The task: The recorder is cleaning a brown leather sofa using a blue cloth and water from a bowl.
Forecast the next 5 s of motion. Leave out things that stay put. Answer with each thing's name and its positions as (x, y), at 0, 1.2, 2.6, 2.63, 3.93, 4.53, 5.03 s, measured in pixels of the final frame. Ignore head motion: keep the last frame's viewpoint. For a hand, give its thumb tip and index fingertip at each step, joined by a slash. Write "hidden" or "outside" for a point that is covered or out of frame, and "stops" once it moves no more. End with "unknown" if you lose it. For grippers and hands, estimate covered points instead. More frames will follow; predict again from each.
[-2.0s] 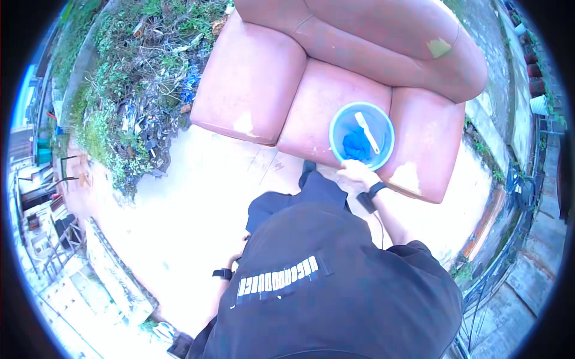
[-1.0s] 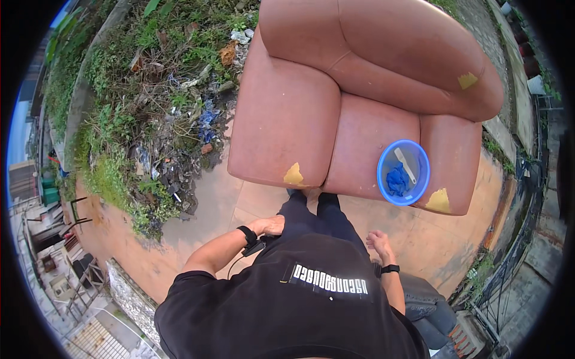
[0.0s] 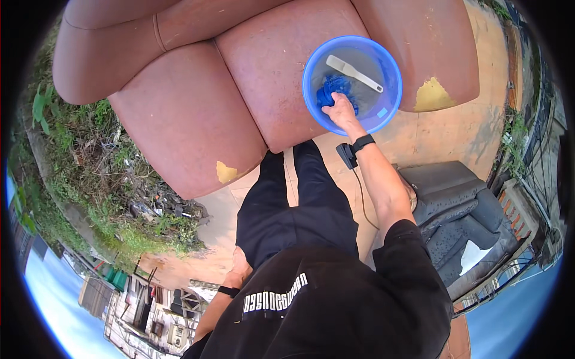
blue plastic bowl: (352, 85) (340, 93) (292, 102) stops
blue cloth: (334, 92) (331, 97) (283, 107) (287, 107) (284, 128) (292, 120) (289, 121)
left hand: (248, 256)/(244, 243) (300, 104)/(296, 99) (283, 111)/(284, 107) (286, 113)/(285, 108) (275, 106)/(284, 106) (283, 108)/(289, 105) (294, 118)/(295, 112)
right hand: (326, 106)/(335, 95) (372, 120)/(375, 115) (295, 114)/(295, 114) (301, 112)/(302, 110) (285, 112)/(281, 113) (294, 114)/(296, 112) (300, 126)/(300, 128)

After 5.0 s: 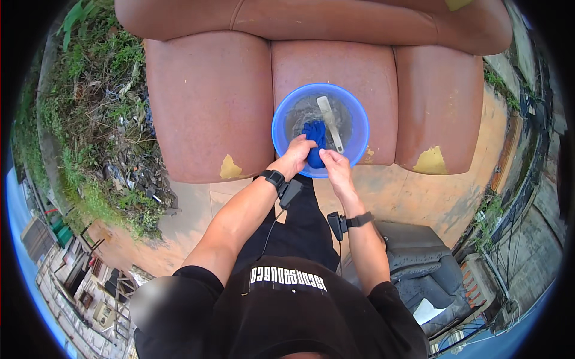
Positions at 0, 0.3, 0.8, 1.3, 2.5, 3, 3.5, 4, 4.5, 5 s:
blue cloth: (314, 142) (320, 153) (336, 153) (347, 166) (350, 185) (349, 175) (353, 166) (339, 166) (344, 207) (294, 172)
left hand: (317, 141)/(317, 137) (315, 159)/(326, 145) (340, 129)/(345, 124) (355, 140)/(350, 117) (371, 152)/(384, 146) (368, 136)/(367, 134) (359, 133)/(353, 130) (335, 133)/(321, 125) (199, 169)/(203, 166) (199, 243)/(201, 239)
right hand: (322, 149)/(319, 151) (341, 121)/(328, 124) (348, 142)/(333, 129) (357, 163)/(332, 164) (352, 190)/(334, 181) (325, 175)/(332, 179) (332, 163)/(341, 163) (322, 174)/(343, 164) (338, 213)/(345, 216) (293, 185)/(300, 179)

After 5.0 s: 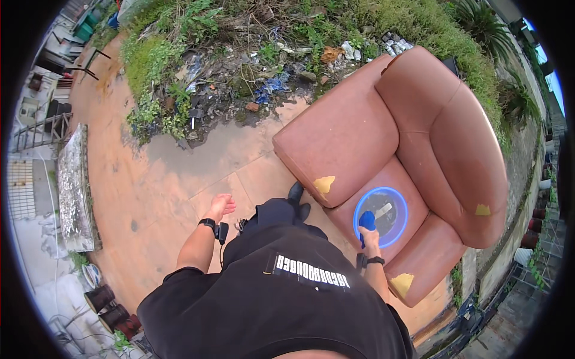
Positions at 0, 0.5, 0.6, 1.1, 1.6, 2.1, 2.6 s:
blue cloth: (367, 222) (342, 225) (342, 226) (284, 138) (266, 77) (323, 57) (343, 34)
left hand: (228, 194)/(228, 194) (204, 182)/(205, 183) (205, 167)/(206, 168) (228, 111)/(234, 114) (257, 75)/(260, 79) (301, 57)/(299, 63) (347, 45)/(350, 46)
right hand: (359, 227)/(361, 228) (336, 230)/(341, 232) (334, 231)/(339, 233) (283, 136)/(288, 141) (276, 73)/(279, 77) (323, 45)/(333, 44) (336, 30)/(348, 25)

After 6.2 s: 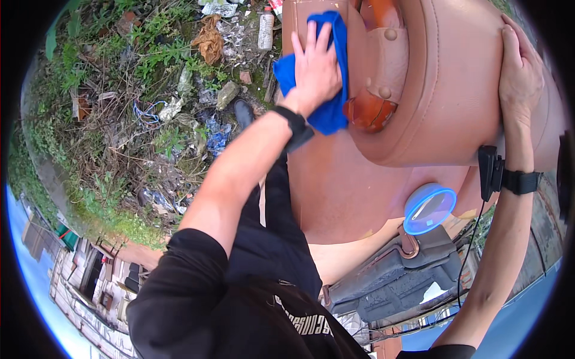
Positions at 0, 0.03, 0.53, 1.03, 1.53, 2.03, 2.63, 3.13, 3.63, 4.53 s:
blue cloth: (316, 75) (316, 66) (321, 107) (316, 56) (305, 92) (314, 27) (336, 71) (331, 43) (361, 58) (371, 15)
left hand: (339, 61)/(338, 40) (338, 49)/(340, 26) (339, 120)/(338, 99) (335, 39)/(332, 13) (319, 109)/(304, 79) (332, 19)/outside (371, 94)/(383, 82) (365, 47)/(364, 25) (404, 87)/(405, 68) (419, 24)/(409, 11)
right hand: (510, 26)/(505, 14) (509, 26)/(505, 13) (511, 29)/(509, 18) (512, 29)/(507, 15) (512, 28)/(505, 14) (514, 34)/(508, 20) (512, 39)/(506, 21) (507, 35)/(503, 18) (506, 35)/(502, 17) (507, 42)/(505, 25)

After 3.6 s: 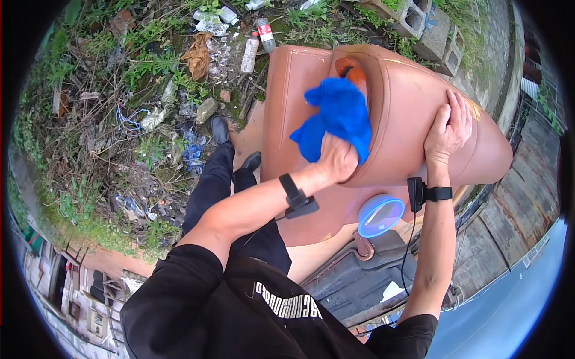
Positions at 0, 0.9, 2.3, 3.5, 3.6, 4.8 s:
blue cloth: (336, 118) (349, 90) (348, 65) (338, 142) (328, 153) (318, 129)
left hand: (361, 141)/(364, 126) (380, 102)/(376, 87) (361, 61)/(364, 62) (364, 185)/(369, 162) (348, 196)/(352, 183) (327, 112)/(335, 99)

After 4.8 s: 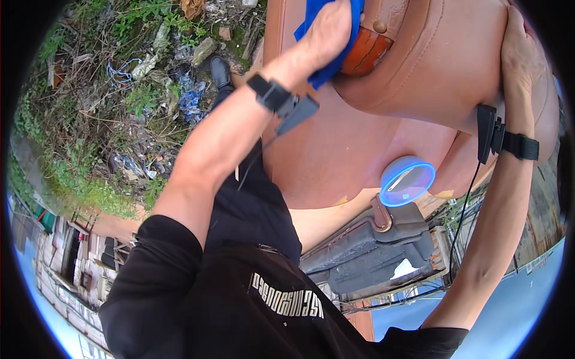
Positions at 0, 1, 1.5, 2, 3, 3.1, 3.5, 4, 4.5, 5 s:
blue cloth: (331, 38) (314, 21) (313, 37) (312, 43) (275, 53) (279, 52) (308, 32) (316, 32) (323, 40) (302, 58)
left hand: (343, 12)/outside (322, 56)/(332, 35) (323, 54)/(330, 29) (324, 56)/(335, 35) (323, 60)/(327, 42) (330, 57)/(334, 37) (324, 52)/(317, 40) (325, 56)/(333, 38) (321, 75)/(330, 67) (284, 98)/(296, 85)

